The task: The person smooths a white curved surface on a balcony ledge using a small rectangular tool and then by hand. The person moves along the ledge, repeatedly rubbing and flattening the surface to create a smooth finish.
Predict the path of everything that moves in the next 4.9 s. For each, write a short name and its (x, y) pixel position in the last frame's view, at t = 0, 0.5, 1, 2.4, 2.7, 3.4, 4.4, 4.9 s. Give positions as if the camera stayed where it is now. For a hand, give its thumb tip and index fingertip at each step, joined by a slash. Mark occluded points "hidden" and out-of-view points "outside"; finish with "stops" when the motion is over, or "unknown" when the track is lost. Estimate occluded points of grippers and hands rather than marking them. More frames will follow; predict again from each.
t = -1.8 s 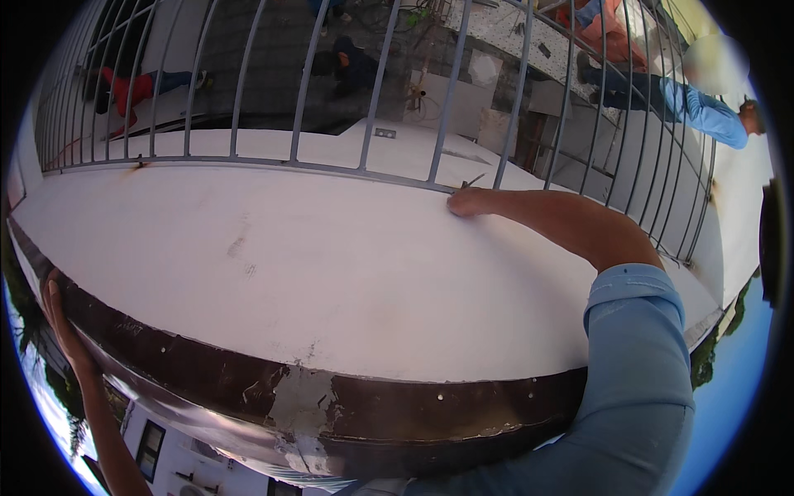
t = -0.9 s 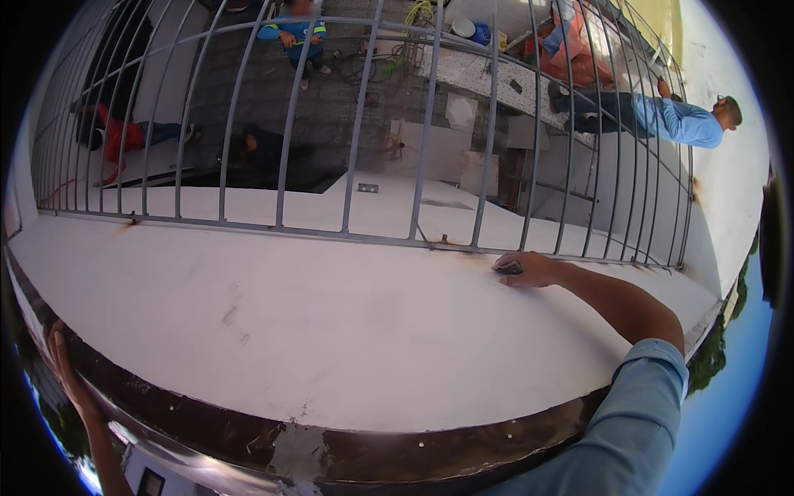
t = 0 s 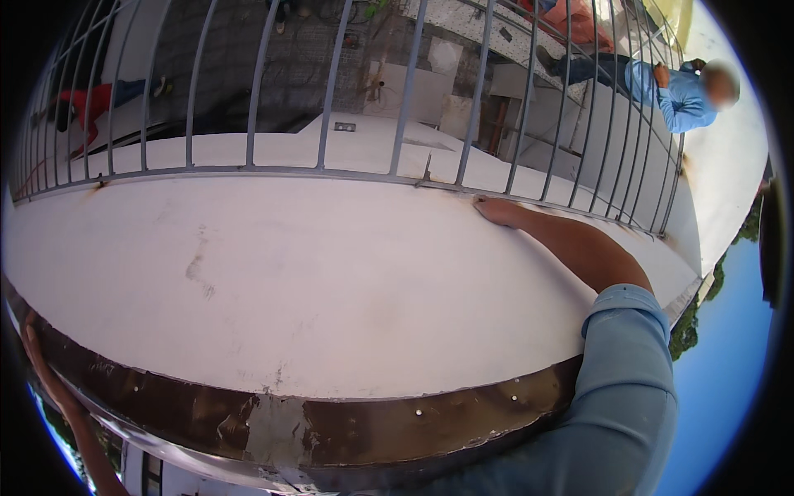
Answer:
small dark rectangular piece of sandpaper: (480, 201) (274, 194) (353, 155) (300, 151) (272, 126) (271, 168) (270, 169) (314, 160)
right hand: (463, 198)/(464, 200) (271, 192)/(266, 182) (358, 160)/(352, 141) (297, 135)/(313, 145) (275, 111)/(293, 126) (278, 175)/(268, 154) (293, 175)/(285, 171) (326, 170)/(325, 162)

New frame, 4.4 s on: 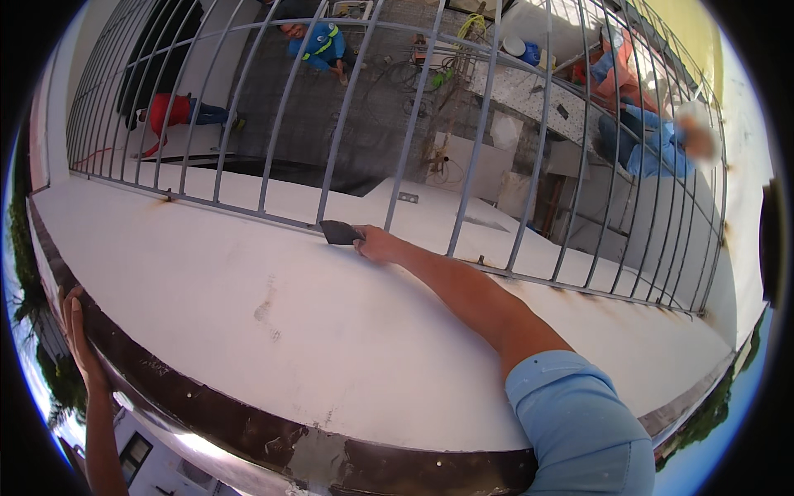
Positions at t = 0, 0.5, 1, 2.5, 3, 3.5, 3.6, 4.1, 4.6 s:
small dark rectangular piece of sandpaper: (340, 232) (382, 231) (275, 195) (545, 293) (319, 251) (491, 277) (396, 260) (319, 259) (228, 256)
right hand: (361, 242)/(354, 237) (392, 242)/(391, 234) (288, 217)/(291, 223) (534, 294)/(542, 286) (315, 257)/(317, 247) (481, 279)/(488, 281) (388, 264)/(391, 256) (532, 294)/(536, 286) (229, 270)/(233, 252)

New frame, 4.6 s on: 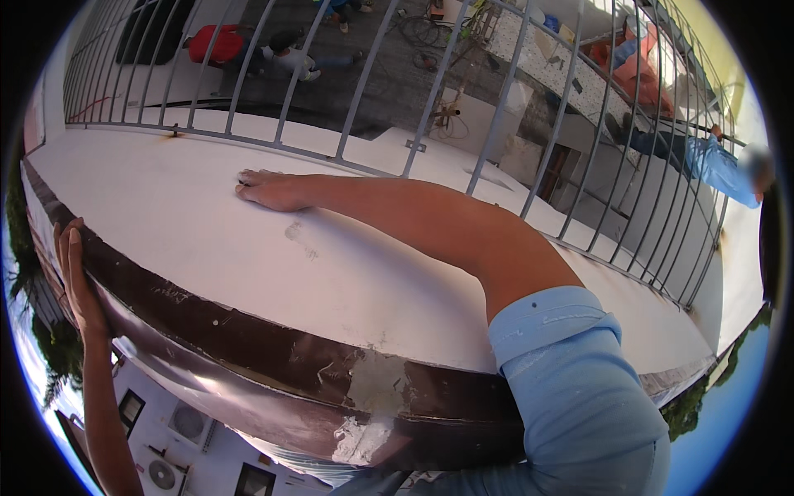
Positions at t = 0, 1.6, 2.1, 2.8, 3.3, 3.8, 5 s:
small dark rectangular piece of sandpaper: (246, 184) hidden (629, 272) (659, 327) (663, 326) (679, 313) (671, 318)
right hand: (248, 196)/(249, 181) (320, 203)/(320, 192) (629, 277)/(619, 279) (663, 329)/(653, 321) (664, 330)/(663, 309) (666, 329)/(680, 306) (656, 336)/(667, 316)

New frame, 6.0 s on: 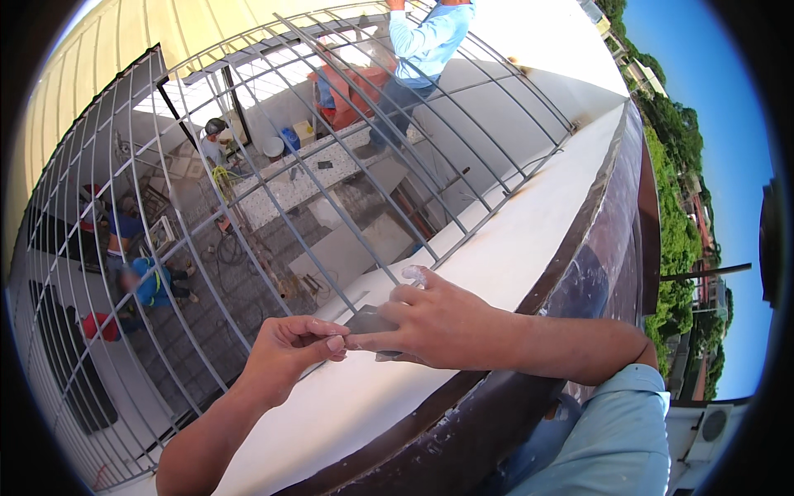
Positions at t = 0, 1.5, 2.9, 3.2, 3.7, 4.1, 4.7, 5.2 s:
small dark rectangular piece of sandpaper: (373, 330) (368, 349) (176, 488) (182, 476) (172, 477) (176, 487) (183, 491) (175, 490)
left hand: (339, 342)/(342, 333) (352, 364)/(351, 346) outside/(164, 477) outside/(162, 472) outside/(168, 478) outside/(160, 477) outside/(171, 479) outside/(164, 477)
right hand: (390, 355)/(354, 337) (385, 350)/(348, 318) (412, 365)/(404, 333) (404, 363)/(402, 331) (405, 363)/(398, 331) (409, 362)/(397, 330) (424, 344)/(407, 316) (445, 286)/(435, 271)

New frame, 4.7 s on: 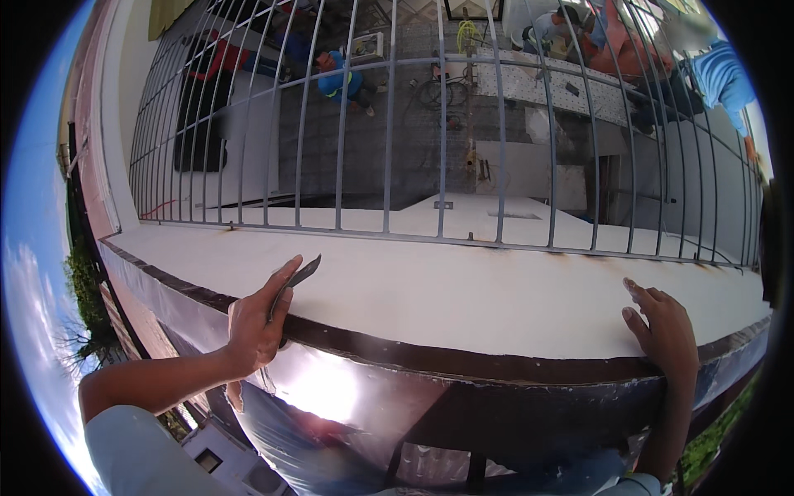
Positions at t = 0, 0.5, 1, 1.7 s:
small dark rectangular piece of sandpaper: (298, 277) (293, 272) (301, 278) (314, 292)
left hand: (287, 290)/(294, 257) (286, 290)/(292, 253) (287, 289)/(299, 258) (297, 297)/(311, 271)
right hand: (630, 315)/(634, 284) (687, 294)/(682, 276) (680, 331)/(680, 317) (671, 354)/(692, 370)

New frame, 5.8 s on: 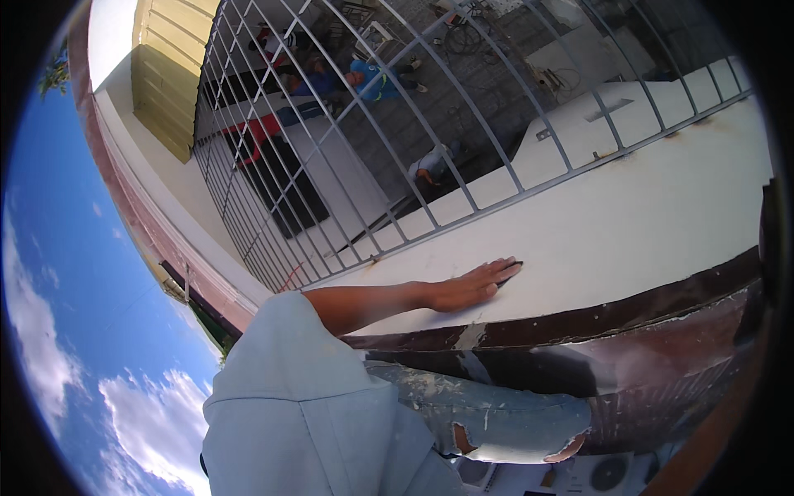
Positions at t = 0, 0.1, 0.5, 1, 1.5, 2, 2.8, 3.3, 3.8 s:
small dark rectangular piece of sandpaper: (509, 273) (507, 273) (750, 219) (723, 235) (735, 240) (542, 292) (612, 267) (703, 250) (482, 289)
left hand: (514, 285)/(528, 261) (498, 290)/(518, 267) (737, 238)/(746, 223) (699, 255)/(715, 232) (720, 258)/(734, 231) (519, 319)/(556, 288) (596, 299)/(624, 267) (680, 283)/(703, 252) (464, 308)/(495, 285)

